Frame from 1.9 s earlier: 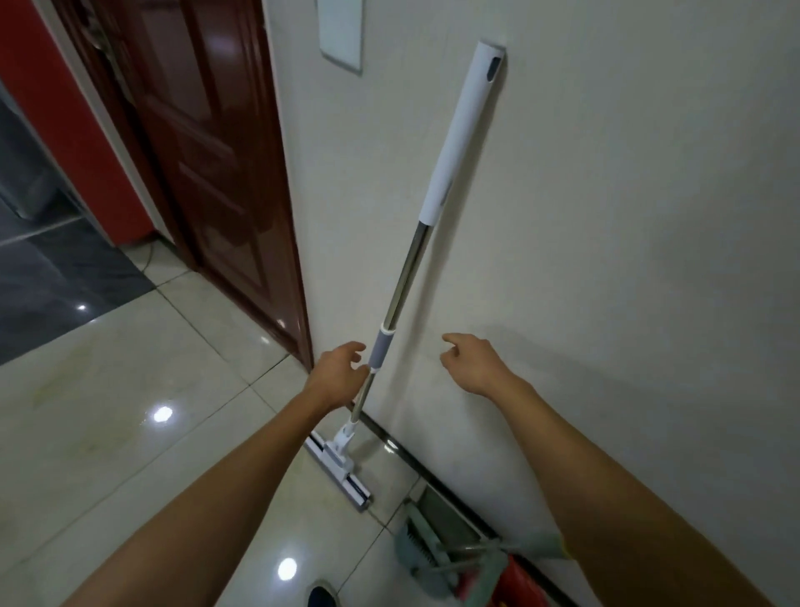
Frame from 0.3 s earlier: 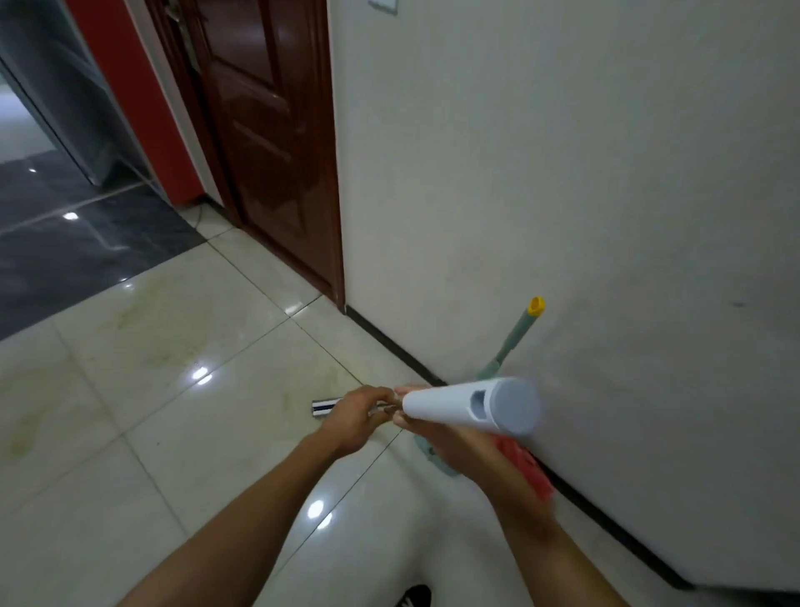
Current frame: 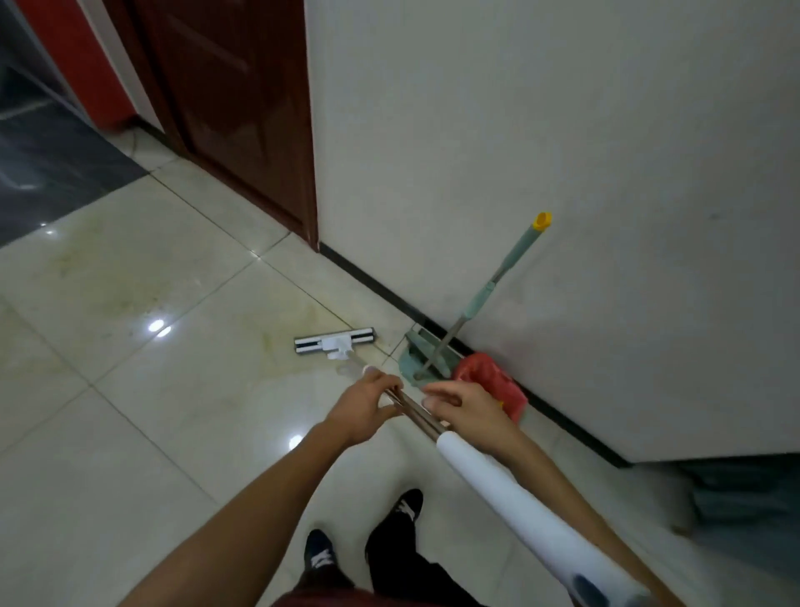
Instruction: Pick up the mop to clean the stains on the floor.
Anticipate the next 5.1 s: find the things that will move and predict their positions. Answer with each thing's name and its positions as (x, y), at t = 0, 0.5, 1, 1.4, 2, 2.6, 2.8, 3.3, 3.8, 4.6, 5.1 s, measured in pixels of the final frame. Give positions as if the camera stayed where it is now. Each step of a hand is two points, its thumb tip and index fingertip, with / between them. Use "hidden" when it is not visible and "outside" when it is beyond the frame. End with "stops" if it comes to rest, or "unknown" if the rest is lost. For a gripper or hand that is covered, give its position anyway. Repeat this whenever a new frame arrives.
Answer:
white and steel sponge mop: (381, 382) (381, 458) (388, 470) (396, 462) (315, 514) outside outside outside outside outside outside
left hand: (403, 408)/(402, 388) (366, 479)/(371, 455) (396, 468)/(395, 478) (406, 461)/(403, 469) (328, 504)/(326, 510) outside outside outside outside outside outside
right hand: (428, 405)/(422, 389) (398, 531)/(407, 532) (406, 547)/(404, 542) (421, 527)/(421, 523) (369, 579)/(371, 582) outside outside outside outside outside outside

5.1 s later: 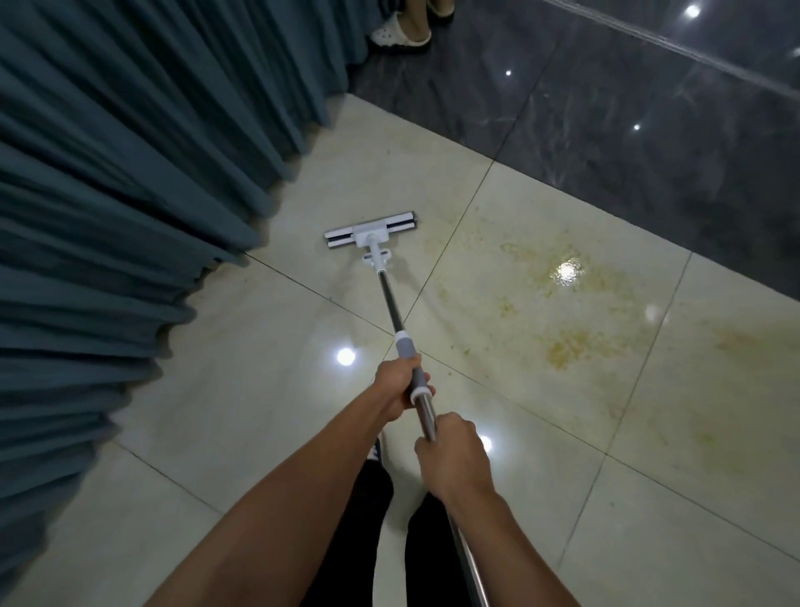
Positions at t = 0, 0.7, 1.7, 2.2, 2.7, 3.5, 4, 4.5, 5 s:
white and steel sponge mop: (411, 363) (345, 176) (382, 358) (350, 387) (294, 269) (349, 487) (355, 543) (304, 439) outside
left hand: (422, 360)/(420, 370) (357, 180)/(355, 189) (394, 355)/(396, 359) (364, 379)/(366, 386) (310, 269)/(318, 261) (365, 465)/(351, 433) (367, 520)/(359, 483) (323, 417)/(315, 391) (369, 585)/(352, 546)
right hand: (430, 437)/(433, 442) (341, 215)/(343, 223) (398, 454)/(400, 443) (368, 498)/(373, 484) (306, 333)/(318, 325) outside outside (306, 549)/(308, 554) outside

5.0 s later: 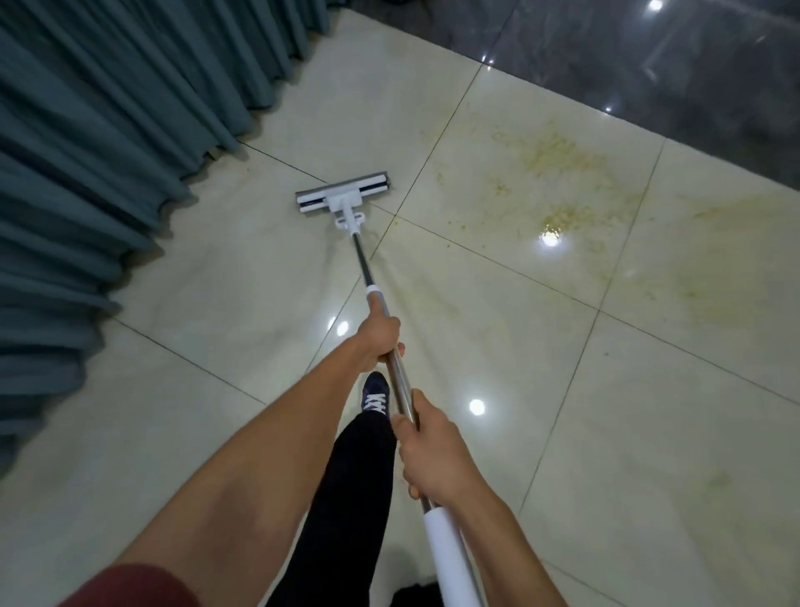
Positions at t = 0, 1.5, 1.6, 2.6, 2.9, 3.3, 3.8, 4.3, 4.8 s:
white and steel sponge mop: (381, 315) (437, 200) (435, 176) outside (442, 3) (482, 100) (530, 204) (519, 74) (526, 54)
left hand: (394, 313)/(375, 294) (448, 220)/(430, 200) (447, 200)/(427, 181) (446, 24)/(434, 25) (449, 33)/(438, 41) (486, 131)/(471, 124) (529, 225)/(517, 212) (520, 103)/(510, 90) (525, 87)/(518, 75)
right hand: (401, 413)/(396, 413) (448, 260)/(447, 271) (445, 230)/(446, 242) outside/(443, 9) (453, 10)/(447, 15) (493, 126)/(494, 109) (546, 256)/(544, 232) (522, 98)/(521, 96) (527, 83)/(523, 92)

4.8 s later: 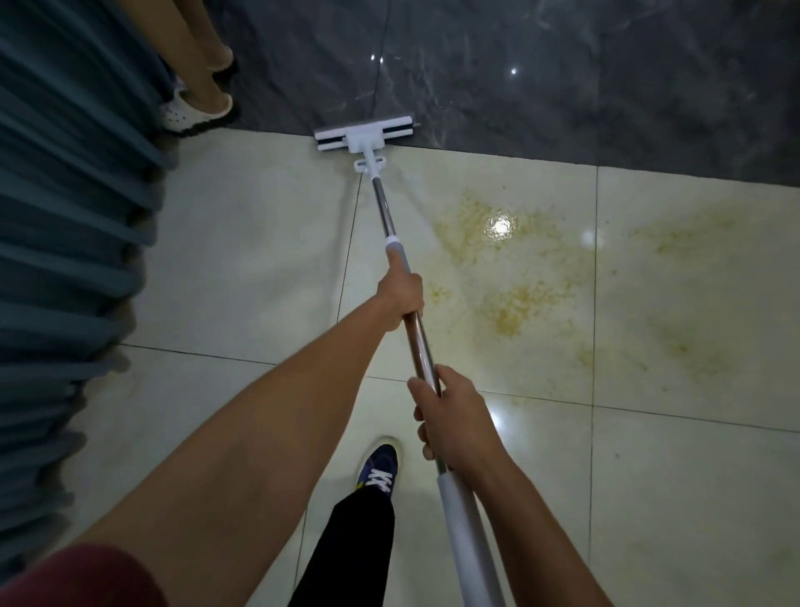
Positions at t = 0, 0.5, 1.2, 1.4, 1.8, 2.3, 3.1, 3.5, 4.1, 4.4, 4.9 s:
white and steel sponge mop: (401, 269) (510, 562) (556, 413) (549, 306) (576, 334) outside (728, 550) (669, 316) (749, 548) outside outside
left hand: (417, 276)/(403, 253) (517, 536)/(489, 499) (558, 387)/(548, 396) (540, 282)/(539, 311) (559, 326)/(537, 299) outside (705, 531)/(662, 478) (650, 313)/(623, 280) (715, 512)/(712, 511) outside outside
right hand: (415, 378)/(414, 387) outside (606, 568)/(587, 521) (582, 408)/(568, 403) (634, 460)/(629, 450) outside outside (713, 423)/(714, 395) outside outside outside

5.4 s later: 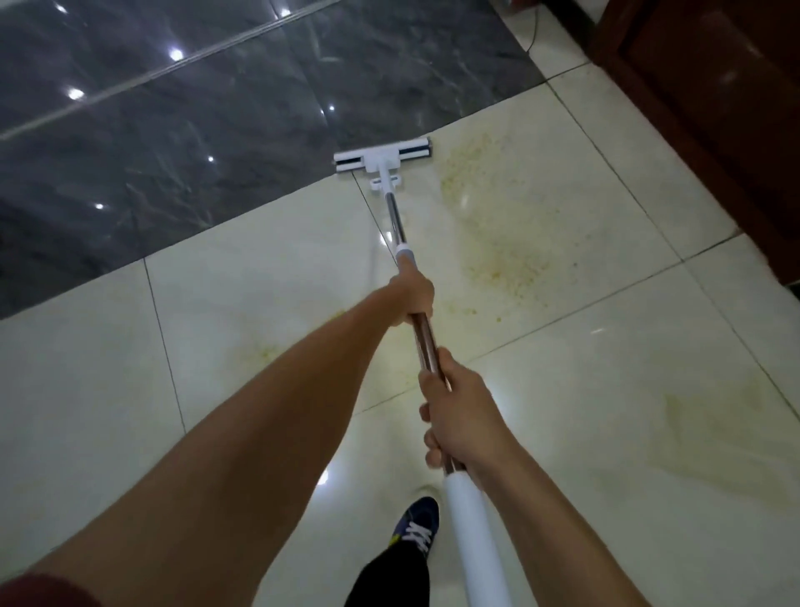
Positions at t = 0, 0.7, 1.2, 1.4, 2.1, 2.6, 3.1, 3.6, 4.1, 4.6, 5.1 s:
white and steel sponge mop: (411, 277) (450, 384) outside outside (480, 215) (522, 314) outside outside (764, 391) (744, 217) (755, 85)
left hand: (422, 282)/(405, 271) (463, 389)/(438, 349) outside/(529, 585) (549, 603)/(523, 527) (485, 216)/(487, 231) (524, 332)/(500, 286) outside/(628, 606) outside (732, 403)/(689, 339) (721, 247)/(685, 198) (727, 109)/(695, 81)
right hand: (428, 367)/(415, 359) (476, 523)/(471, 494) outside outside (488, 279)/(475, 283) (546, 422)/(532, 416) outside outside outside outside/(795, 291) outside

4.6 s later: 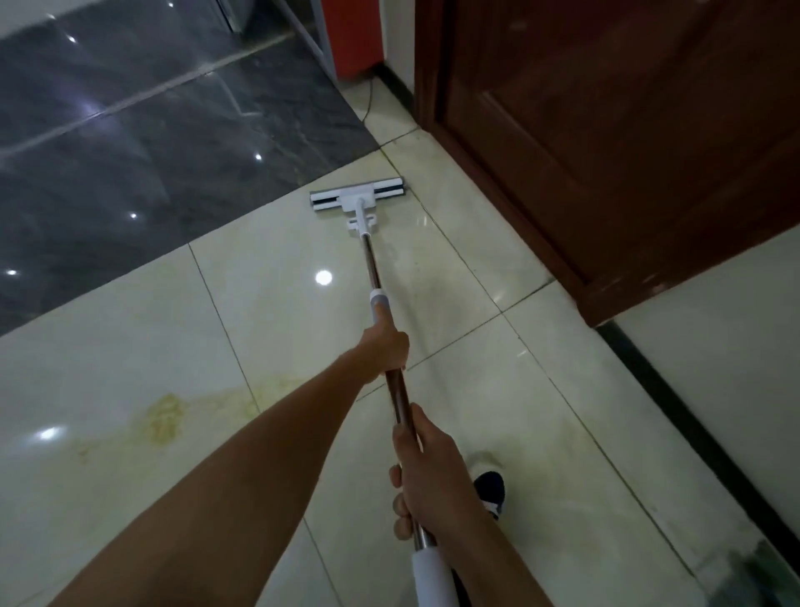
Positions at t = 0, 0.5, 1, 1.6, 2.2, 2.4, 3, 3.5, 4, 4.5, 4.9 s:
white and steel sponge mop: (385, 322) (431, 182) (462, 271) (568, 581) outside outside (527, 459) outside outside outside outside
left hand: (402, 341)/(375, 293) (436, 197)/(410, 172) (467, 286)/(437, 248) (567, 577)/(514, 495) outside (607, 582)/(557, 534) (530, 462)/(489, 410) outside outside outside outside
right hand: (400, 421)/(396, 405) (464, 228)/(453, 233) (499, 346)/(486, 341) outside outside outside outside/(575, 597) outside outside outside outside

